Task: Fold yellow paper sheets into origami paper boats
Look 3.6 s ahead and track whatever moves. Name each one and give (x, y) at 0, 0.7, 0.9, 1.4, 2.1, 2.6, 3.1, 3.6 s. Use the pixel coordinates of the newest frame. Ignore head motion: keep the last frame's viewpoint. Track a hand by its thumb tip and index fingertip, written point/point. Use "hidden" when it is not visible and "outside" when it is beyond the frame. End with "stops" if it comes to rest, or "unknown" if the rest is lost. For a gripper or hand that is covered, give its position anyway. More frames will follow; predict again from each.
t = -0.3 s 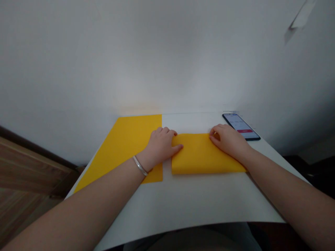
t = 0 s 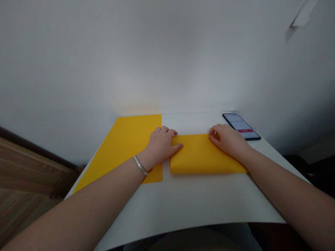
yellow paper sheet: (203, 154) (202, 152) (201, 150) (197, 149) (197, 149) (196, 149) (196, 148) (197, 147)
left hand: (181, 144)/(176, 134) (179, 139)/(176, 137) (178, 137)/(176, 129) (177, 135)/(176, 124) (179, 135)/(175, 118) (179, 134)/(178, 122) (176, 129)/(176, 139) (178, 132)/(182, 129)
right hand: (211, 136)/(210, 137) (211, 135)/(209, 135) (210, 133)/(207, 130) (185, 136)/(178, 128) (184, 133)/(180, 129) (185, 131)/(184, 132) (187, 129)/(186, 130) (186, 128)/(181, 125)

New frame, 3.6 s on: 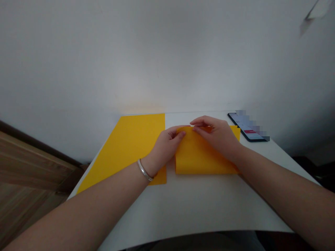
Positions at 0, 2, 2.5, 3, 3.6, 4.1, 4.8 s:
right hand: (195, 128)/(190, 126) (225, 123)/(222, 119) (222, 124)/(222, 121) (219, 131)/(217, 130) (222, 131)/(218, 130) (218, 133)/(216, 135) (215, 147)/(215, 136)

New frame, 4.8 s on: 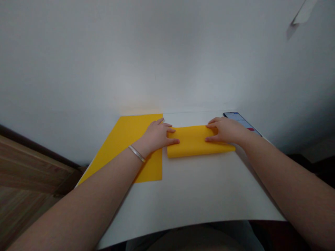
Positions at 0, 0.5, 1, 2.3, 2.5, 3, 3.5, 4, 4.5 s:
left hand: (178, 141)/(175, 134) (178, 142)/(180, 136) (185, 141)/(184, 140) (197, 153)/(185, 140) (196, 154)/(185, 140) (189, 157)/(187, 132) (187, 159)/(186, 133) (189, 146)/(189, 135) (192, 153)/(203, 152)
right hand: (205, 140)/(206, 131) (206, 138)/(202, 132) (199, 142)/(200, 136) (195, 153)/(199, 137) (197, 154)/(200, 137) (203, 155)/(205, 139) (204, 145)/(213, 140) (203, 150)/(205, 139) (204, 149)/(206, 140)

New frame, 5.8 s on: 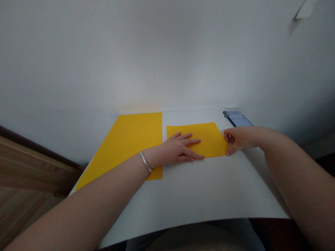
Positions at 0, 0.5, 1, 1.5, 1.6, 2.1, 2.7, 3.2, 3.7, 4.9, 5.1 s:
yellow paper sheet: (196, 141) (196, 141) (196, 139) (197, 135) (197, 134) (196, 133) (195, 130) (195, 128) (189, 129) (193, 127) (194, 126)
left hand: (193, 160)/(203, 158) (192, 164)/(201, 160) (194, 155)/(200, 150) (196, 150)/(200, 143) (196, 150)/(199, 143) (196, 148)/(195, 143) (194, 143)/(190, 143) (194, 139)/(188, 141) (188, 139)/(185, 142) (190, 136)/(188, 137) (192, 135)/(192, 135)
right hand: (228, 154)/(229, 143) (233, 148)/(227, 144) (214, 138)/(209, 141) (207, 148)/(201, 144) (206, 147)/(202, 146) (203, 148)/(200, 144) (204, 138)/(204, 140) (202, 138)/(201, 138) (217, 133)/(212, 133) (204, 134)/(203, 136) (202, 133)/(202, 135)

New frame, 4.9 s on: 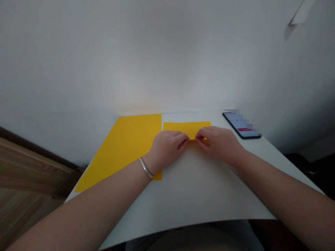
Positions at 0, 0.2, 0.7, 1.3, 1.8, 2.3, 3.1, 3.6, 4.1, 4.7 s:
yellow paper sheet: (190, 132) (191, 131) (193, 131) (196, 132) (198, 131) (201, 134) (190, 134) (185, 137) (186, 136) (197, 145)
left hand: (187, 141)/(185, 142) (188, 140)/(189, 140) (188, 139)/(188, 139) (183, 141)/(182, 142) (173, 141)/(173, 142) (177, 137)/(182, 125) (173, 132)/(174, 135) (174, 132)/(175, 128) (172, 134)/(182, 132) (186, 137)/(188, 131)
right hand: (199, 139)/(199, 141) (198, 138)/(198, 140) (195, 139)/(195, 140) (203, 139)/(202, 141) (208, 139)/(208, 140) (203, 143)/(203, 144) (207, 164)/(194, 142) (201, 153)/(194, 152) (198, 144)/(197, 145) (197, 138)/(201, 137)

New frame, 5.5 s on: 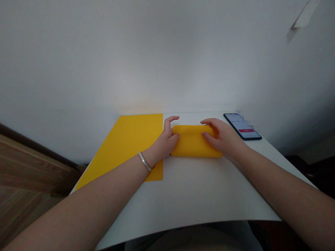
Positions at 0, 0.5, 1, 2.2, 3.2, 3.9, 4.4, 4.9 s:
left hand: (177, 136)/(179, 119) (179, 131)/(183, 126) (172, 132)/(175, 125) (176, 131)/(181, 125) (174, 134)/(175, 134) (176, 138)/(173, 140) (178, 147)/(175, 142) (180, 154)/(176, 141)
right hand: (204, 133)/(201, 124) (205, 130)/(201, 123) (206, 129)/(202, 122) (208, 125)/(209, 126) (202, 132)/(203, 134) (202, 132)/(201, 131) (199, 145)/(197, 143) (196, 149)/(199, 141)

